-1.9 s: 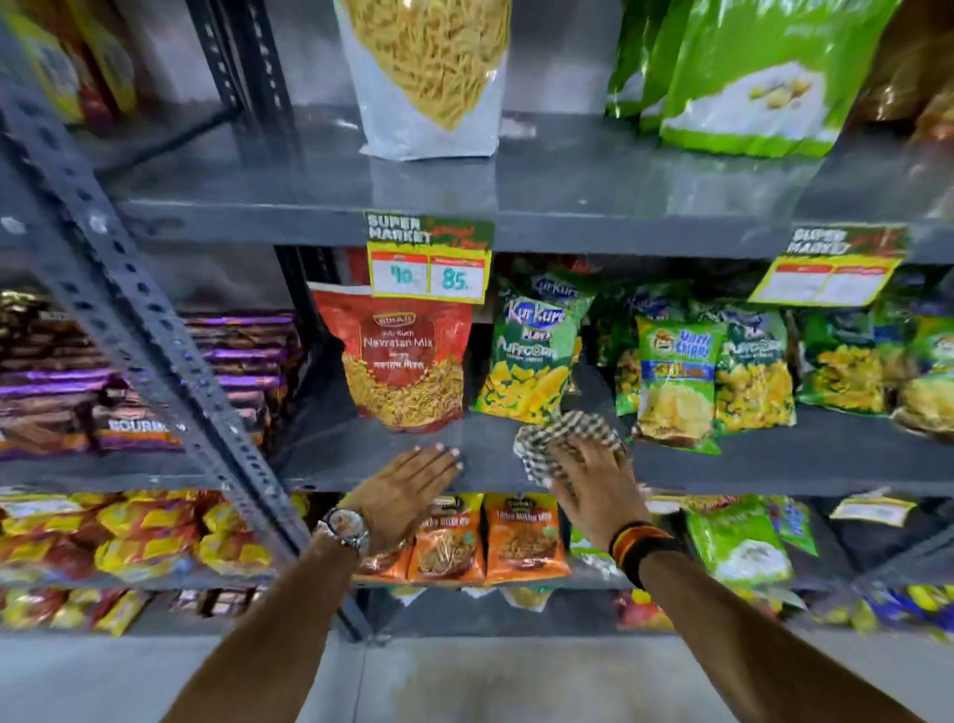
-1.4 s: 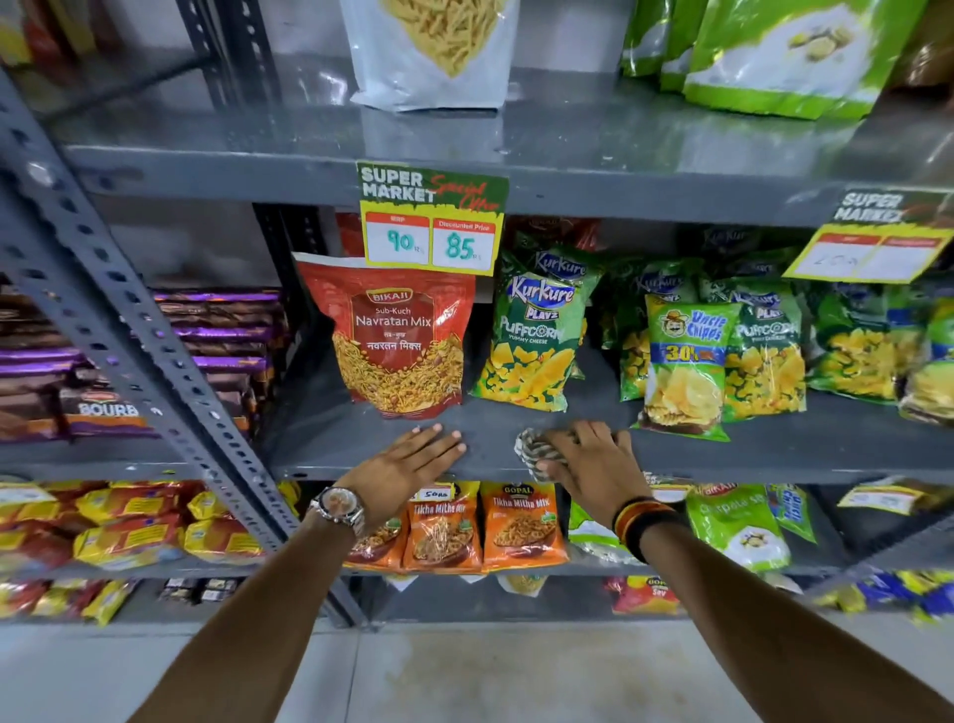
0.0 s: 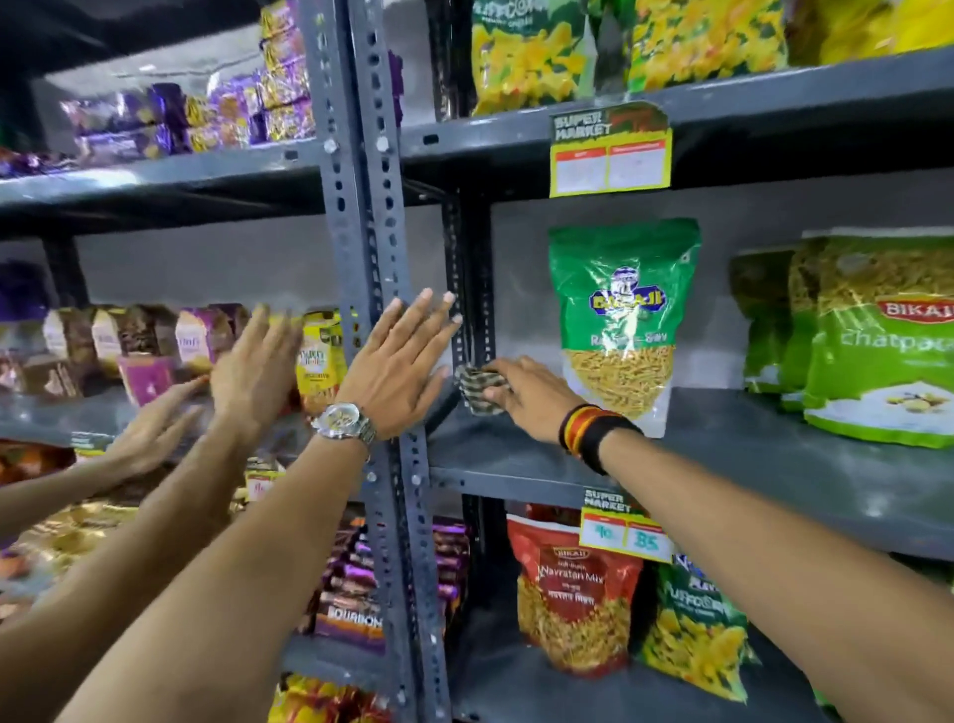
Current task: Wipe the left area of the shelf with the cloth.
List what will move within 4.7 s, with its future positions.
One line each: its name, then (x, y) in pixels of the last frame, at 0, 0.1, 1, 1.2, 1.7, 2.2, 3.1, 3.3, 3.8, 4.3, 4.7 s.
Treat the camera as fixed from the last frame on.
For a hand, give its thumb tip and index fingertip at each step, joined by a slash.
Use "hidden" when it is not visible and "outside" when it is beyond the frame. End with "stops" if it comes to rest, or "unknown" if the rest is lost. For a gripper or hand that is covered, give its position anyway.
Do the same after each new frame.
checkered cloth: (479, 388) (472, 383) (486, 378) (473, 401) (468, 412) (451, 430) (483, 435) (525, 472) (576, 463) (639, 472) (686, 492)
left hand: (443, 364)/(451, 311) (443, 365)/(452, 313) (437, 365)/(446, 321) (437, 366)/(445, 322) (438, 367)/(447, 320) (439, 368)/(449, 323) (439, 369)/(448, 326) (440, 369)/(448, 325) (439, 369)/(449, 325) (439, 371)/(446, 327) (501, 418)/(504, 375)
right hand: (489, 389)/(487, 372) (483, 384)/(482, 368) (486, 382)/(491, 376) (470, 403)/(471, 400) (473, 418)/(465, 410) (453, 438)/(440, 427) (496, 442)/(483, 429) (543, 475)/(520, 460) (594, 469)/(574, 453) (652, 476)/(632, 462) (704, 494)/(679, 479)

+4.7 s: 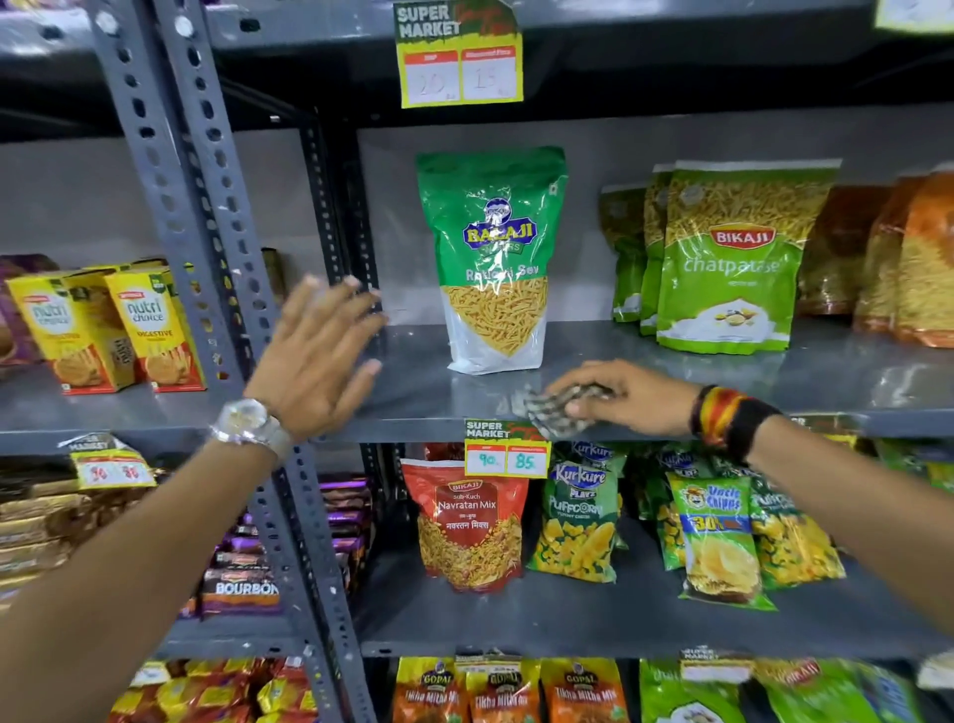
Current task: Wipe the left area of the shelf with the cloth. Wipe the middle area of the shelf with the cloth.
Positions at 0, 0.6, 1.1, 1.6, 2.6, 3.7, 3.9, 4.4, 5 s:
checkered cloth: (556, 410) (549, 378) (588, 366) (628, 391) (550, 323) (637, 356) (619, 367) (567, 366) (714, 324)
left hand: (374, 358)/(377, 313) (505, 423)/(495, 394) (507, 422)/(495, 392) (528, 422)/(521, 384) (538, 423)/(546, 379) (542, 419)/(541, 377) (544, 419)/(543, 377) (543, 420)/(531, 377) (655, 418)/(628, 373)
right hand: (571, 410)/(550, 400) (559, 379)/(542, 371) (603, 371)/(590, 362) (641, 389)/(621, 380) (558, 328)/(549, 322) (653, 362)/(633, 347) (640, 375)/(623, 361) (578, 364)/(557, 354) (736, 327)/(713, 312)

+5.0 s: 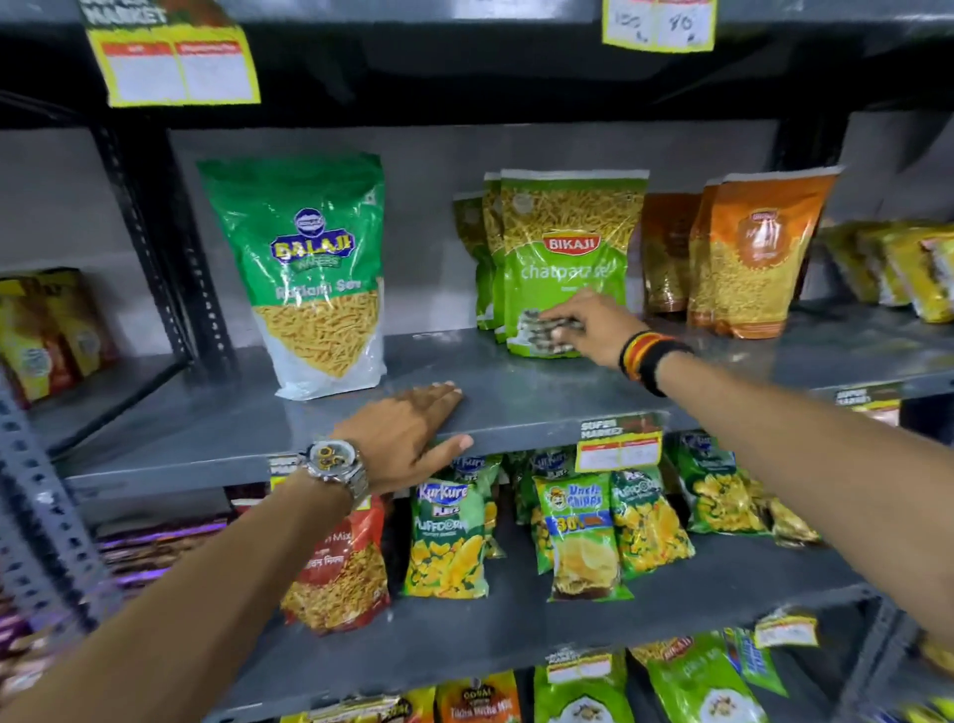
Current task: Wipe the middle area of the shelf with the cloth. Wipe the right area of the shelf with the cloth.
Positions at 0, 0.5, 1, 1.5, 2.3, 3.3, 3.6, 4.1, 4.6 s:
checkered cloth: (543, 331) (524, 393) (510, 340) (561, 406) (636, 402) (642, 326) (620, 345) (704, 347) (730, 316)
left hand: (467, 436)/(456, 388) (490, 432)/(474, 386) (478, 429)/(460, 381) (473, 432)/(455, 386) (564, 436)/(531, 381) (611, 432)/(570, 368) (640, 423)/(606, 367) (641, 423)/(611, 367) (664, 418)/(630, 367)
right hand: (561, 333)/(542, 319) (544, 390)/(521, 382) (523, 336)/(512, 329) (574, 402)/(550, 394) (655, 395)/(630, 390) (655, 321)/(637, 314) (634, 344)/(616, 336) (725, 348)/(699, 340) (751, 318)/(727, 305)

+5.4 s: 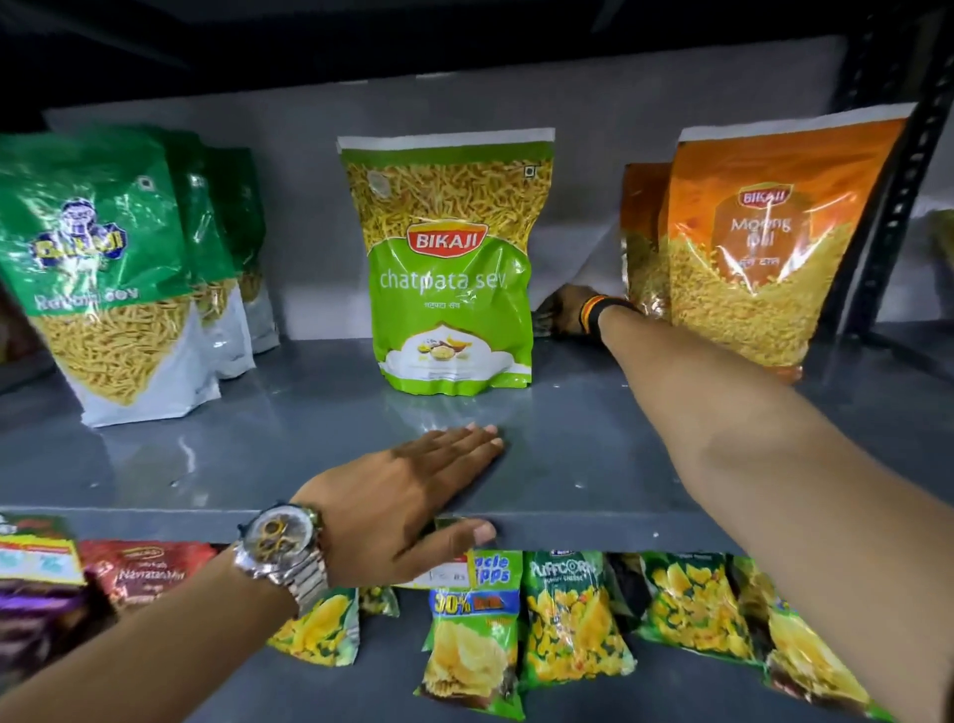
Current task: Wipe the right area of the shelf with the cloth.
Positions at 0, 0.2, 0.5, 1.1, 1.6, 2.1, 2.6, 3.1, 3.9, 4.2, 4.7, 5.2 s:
checkered cloth: (544, 319) (544, 334) (563, 373) (573, 442) (613, 494) (722, 380) (747, 464) (819, 499) (814, 296) (784, 313) (800, 343) (875, 424)
left hand: (485, 519)/(493, 429) (485, 519)/(495, 428) (486, 524)/(498, 430) (481, 529)/(499, 435) (479, 539)/(496, 441) (611, 526)/(592, 424) (656, 535)/(622, 434) (658, 538)/(621, 435) (884, 520)/(816, 418) (872, 512)/(826, 409) (886, 525)/(813, 425) (731, 530)/(699, 426)
right hand: (551, 328)/(545, 319) (542, 342)/(532, 336) (579, 382)/(564, 364) (614, 447)/(586, 428) (652, 501)/(616, 472) (749, 377)/(719, 357) (793, 470)/(745, 445) (874, 508)/(819, 471) (844, 304)/(836, 291) (806, 306)/(795, 298) (815, 354)/(790, 342) (915, 422)/(863, 394)

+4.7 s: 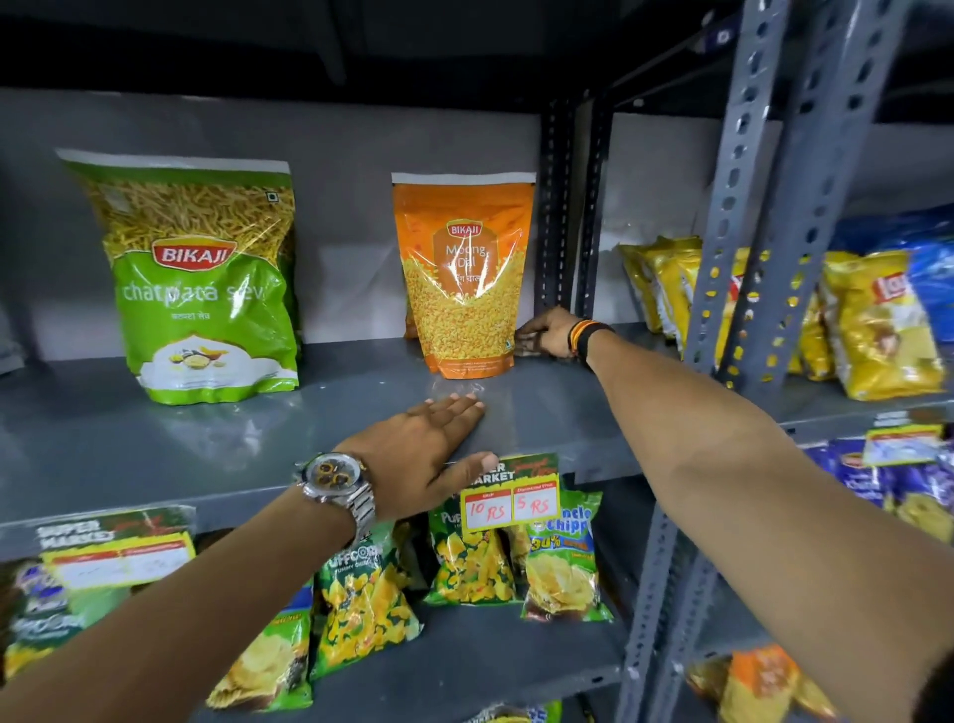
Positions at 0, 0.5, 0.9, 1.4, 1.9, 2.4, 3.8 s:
checkered cloth: (528, 341) (527, 394) (530, 389) (468, 418) (399, 378) (354, 387) (433, 650)
left hand: (494, 458)/(484, 397) (386, 477)/(402, 406) (344, 488)/(364, 415) (263, 493)/(294, 413) (249, 496)/(284, 417) (181, 509)/(230, 422) (396, 708)/(392, 646)
right hand: (536, 349)/(523, 341) (544, 389)/(523, 373) (555, 400)/(536, 380) (493, 413)/(474, 394) (415, 373)/(405, 363) (368, 381)/(355, 368) (449, 668)/(441, 625)

